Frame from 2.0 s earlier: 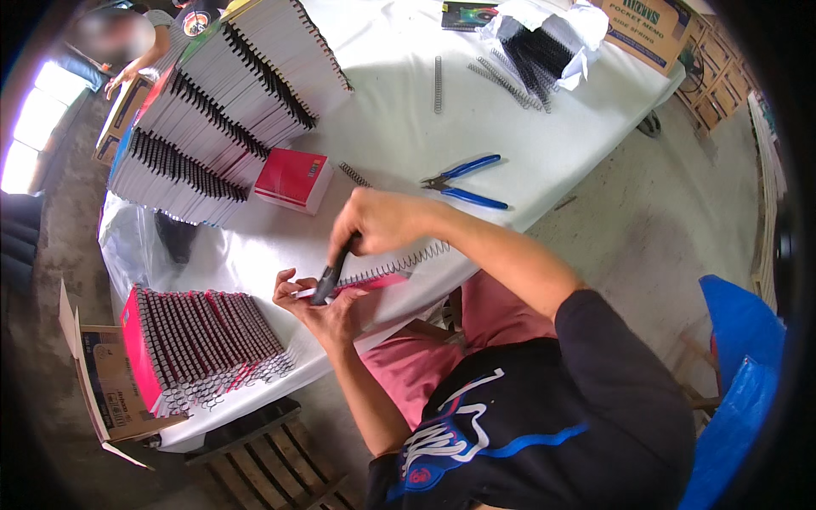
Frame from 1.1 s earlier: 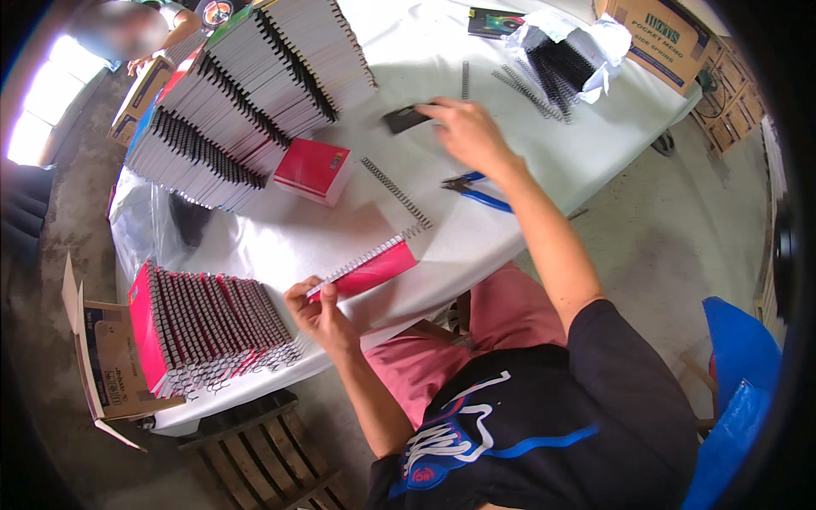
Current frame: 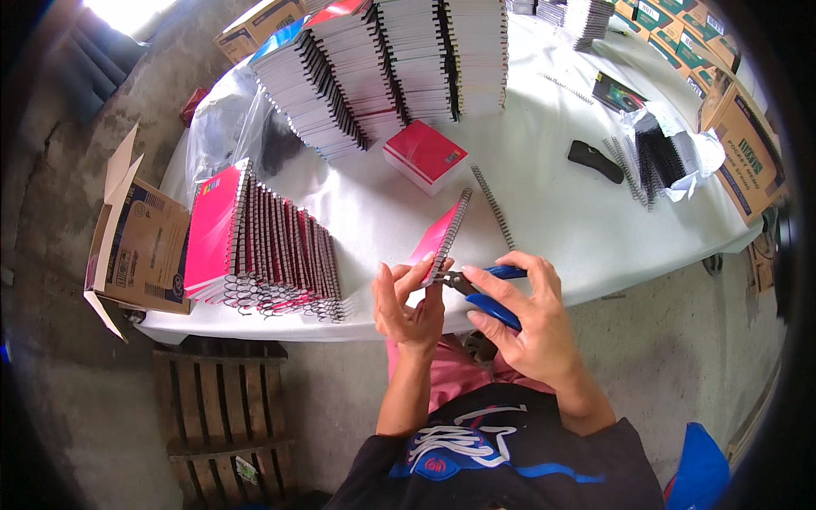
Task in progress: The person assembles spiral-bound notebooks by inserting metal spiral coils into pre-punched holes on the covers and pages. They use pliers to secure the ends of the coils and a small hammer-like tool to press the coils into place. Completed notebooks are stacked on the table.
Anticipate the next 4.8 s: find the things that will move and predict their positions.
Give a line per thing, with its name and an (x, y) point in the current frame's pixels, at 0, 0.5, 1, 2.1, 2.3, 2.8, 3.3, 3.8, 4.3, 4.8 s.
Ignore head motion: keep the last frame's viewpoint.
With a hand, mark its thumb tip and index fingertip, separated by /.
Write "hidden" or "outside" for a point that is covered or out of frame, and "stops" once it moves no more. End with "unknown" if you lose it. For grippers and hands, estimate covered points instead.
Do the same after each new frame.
blue-handled pliers: (482, 289) (523, 269) (593, 240) stops
red pocket notebook: (439, 240) (412, 241) (369, 277) (204, 236) stops
red pocket notebook: (425, 150) (425, 150) (425, 150) (425, 150) (425, 150) (425, 150) (424, 147) (412, 158) (427, 252) (426, 250)
black spiral coil: (566, 88) (566, 88) (566, 88) (566, 88) (566, 88) (556, 76) (478, 150) (437, 144) (525, 187) (486, 232)
left hand: (434, 264)/(374, 263) (409, 258)/(354, 258) (335, 345)/(271, 343) (230, 428)/(188, 415) (470, 329)/(453, 307) (475, 295)/(444, 257) (460, 179)/(416, 159) (400, 155)/(396, 143) (445, 260)/(449, 245) (475, 244)/(442, 238)
right hand: (475, 316)/(470, 274) (514, 280)/(515, 247) (425, 222)/(429, 147) (490, 84)/(476, 68) (570, 101)/(570, 83) (567, 109)/(561, 96) (445, 142)/(453, 149) (447, 157)/(458, 157) (533, 196)/(539, 169) (501, 231)/(487, 218)

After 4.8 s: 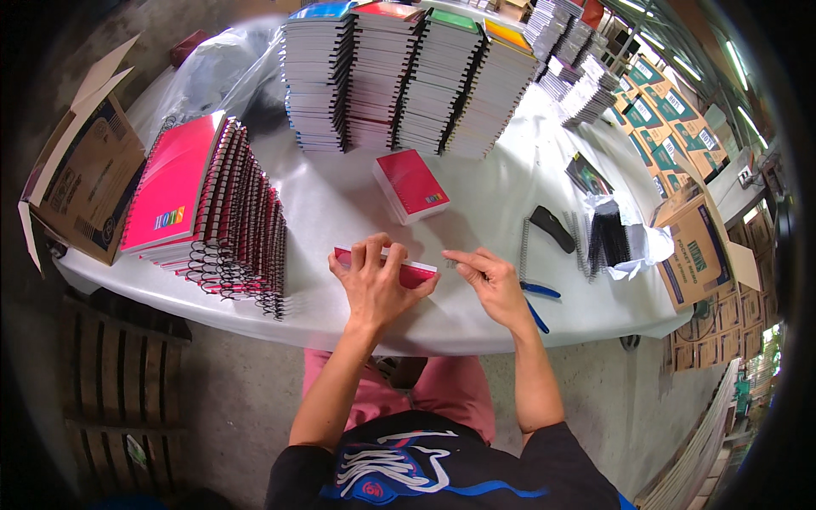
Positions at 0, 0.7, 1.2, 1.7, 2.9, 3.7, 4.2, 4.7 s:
black rubber pad tool: (552, 228) (552, 228) (552, 228) (546, 223) (427, 296) (427, 259) (400, 267) (427, 221)
red pocket notebook: (386, 269) (385, 269) (388, 270) (394, 281) (396, 291) (393, 287) (401, 285) (403, 280)
black spiral coil: (464, 266) (455, 275) (486, 289) (463, 293) (452, 323) (427, 298) (421, 293) (402, 268)
left hand: (429, 275)/(401, 262) (428, 282)/(407, 258) (407, 269)/(378, 255) (412, 284)/(382, 255) (411, 299)/(370, 269) (388, 267)/(367, 241) (395, 284)/(379, 240) (373, 257)/(362, 247)
right hand: (460, 269)/(449, 254) (441, 277)/(439, 258) (411, 269)/(421, 275) (535, 241)/(538, 221) (432, 288)/(419, 274) (412, 275)/(404, 262) (391, 275)/(382, 267) (430, 233)/(426, 222)

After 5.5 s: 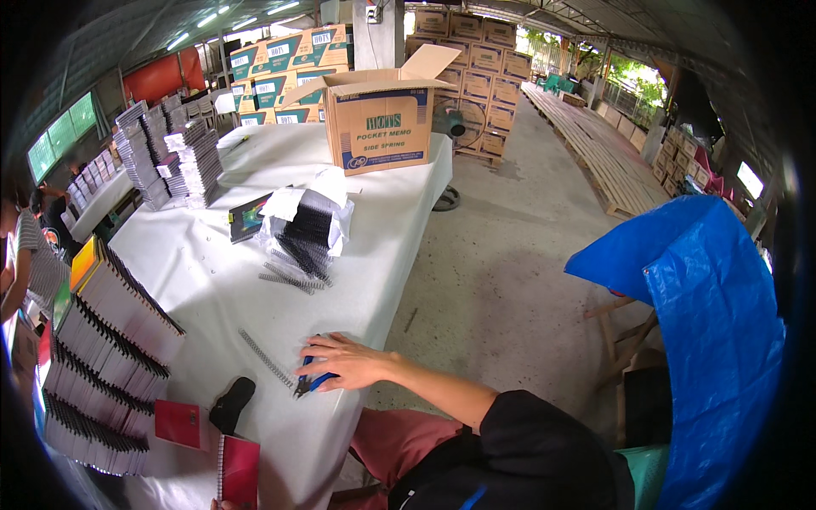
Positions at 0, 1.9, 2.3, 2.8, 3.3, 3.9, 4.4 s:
blue-handled pliers: (314, 374) (272, 487) (273, 481) (271, 501) (289, 480) hidden hidden
red pocket notebook: (238, 472) (244, 490) (252, 488) (236, 485) (235, 491) hidden hidden
black spiral coil: (222, 468) (240, 476) (249, 473) (238, 479) (231, 488) hidden hidden
left hand: (222, 501)/(217, 501) (256, 488)/(246, 495) (262, 488)/(249, 496) (261, 492)/(244, 495) (250, 492)/(237, 502) unknown
right hand: (322, 391)/(298, 372) (290, 493)/(259, 482) (291, 490)/(259, 477) (292, 507)/(258, 497) (292, 495)/(270, 480) (193, 488)/(148, 466) unknown

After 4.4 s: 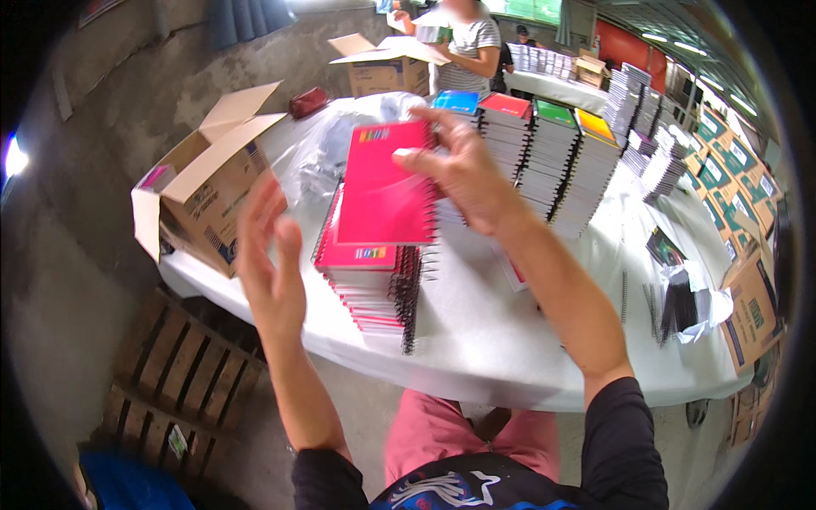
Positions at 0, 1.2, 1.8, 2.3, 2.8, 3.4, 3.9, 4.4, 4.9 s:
red pocket notebook: (386, 184) (365, 223) stops
red pocket notebook: (516, 272) (540, 249) (586, 259) (523, 287) (498, 353) (505, 352) (508, 356) (510, 349) (514, 347)
black spiral coil: (624, 296) (624, 296) (624, 296) (624, 296) (596, 327) (578, 353) (575, 369) (579, 356) (574, 351)
black spiral coil: (431, 198) (395, 233) stops
left hand: (294, 215)/(270, 180) (498, 269)/(491, 248) (511, 250)/(507, 223) (517, 295)/(520, 273) (516, 374)/(519, 355) (542, 359)/(524, 344) (539, 364)/(526, 347) (544, 362)/(531, 338) (544, 351)/(524, 346)
right hand: (396, 153)/(405, 113) (538, 264)/(553, 258) (585, 275)/(592, 273) (587, 260)/(594, 248) (595, 333)/(593, 314) (570, 355)/(569, 343) (567, 366)/(559, 358) (568, 356)/(564, 348) (559, 351)/(560, 345)

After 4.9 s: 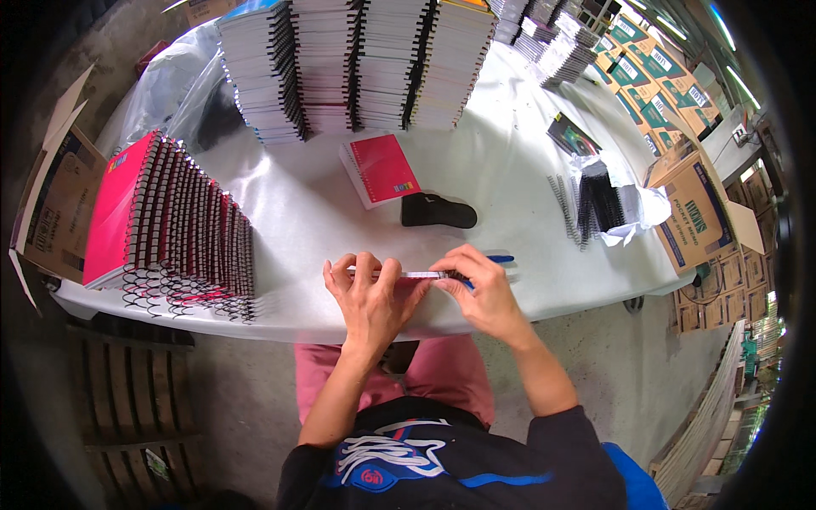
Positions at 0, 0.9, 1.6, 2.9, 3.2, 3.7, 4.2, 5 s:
black rubber pad tool: (437, 212) (436, 206) (471, 300) (464, 216) (467, 224) (467, 224) (464, 217) (444, 282)
black spiral coil: (462, 277) (465, 294) (474, 304) (452, 256) (450, 265) (470, 271) (460, 304) (452, 297)
left hand: (423, 279)/(393, 277) (423, 286)/(388, 270) (417, 289)/(381, 273) (413, 274)/(388, 261) (414, 277)/(387, 265) (405, 276)/(385, 263) (419, 296)/(382, 263) (414, 287)/(358, 254)
right hand: (439, 280)/(440, 270) (458, 222)/(446, 199) (456, 283)/(431, 277) (488, 226)/(486, 206) (416, 279)/(423, 266) (410, 274)/(425, 278) (483, 227)/(472, 207) (425, 272)/(406, 265)

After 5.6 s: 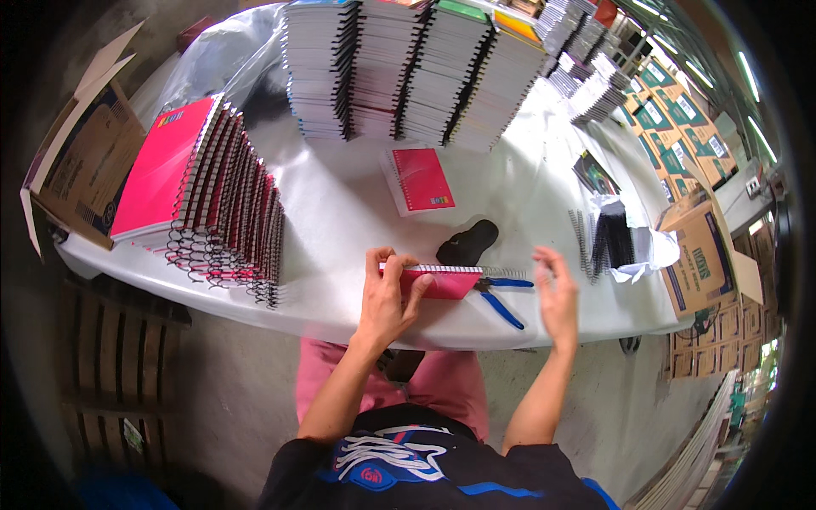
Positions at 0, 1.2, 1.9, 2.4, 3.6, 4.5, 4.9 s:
black rubber pad tool: (468, 244) (468, 244) (468, 244) (468, 244) (468, 244) (478, 296) (444, 278)
blue-handled pliers: (501, 295) (451, 270) (468, 266) (485, 301) (572, 259) (530, 262) (530, 262)
red pocket notebook: (431, 280) (441, 284) (442, 280) (444, 290) (427, 281) (444, 303) (445, 302)
black spiral coil: (468, 270) (470, 275) (494, 273) (495, 279) (477, 284) (473, 312) (453, 303)
left hand: (432, 280)/(414, 264) (442, 285)/(423, 267) (449, 282)/(440, 269) (449, 287)/(441, 277) (430, 287)/(420, 275) (447, 314)/(400, 268) (447, 310)/(401, 269)
right hand: (534, 268)/(537, 248) (469, 279)/(457, 255) (463, 284)/(473, 254) (478, 319)/(497, 286) (552, 266)/(569, 253) (460, 302)/(456, 284) (447, 282)/(438, 272)

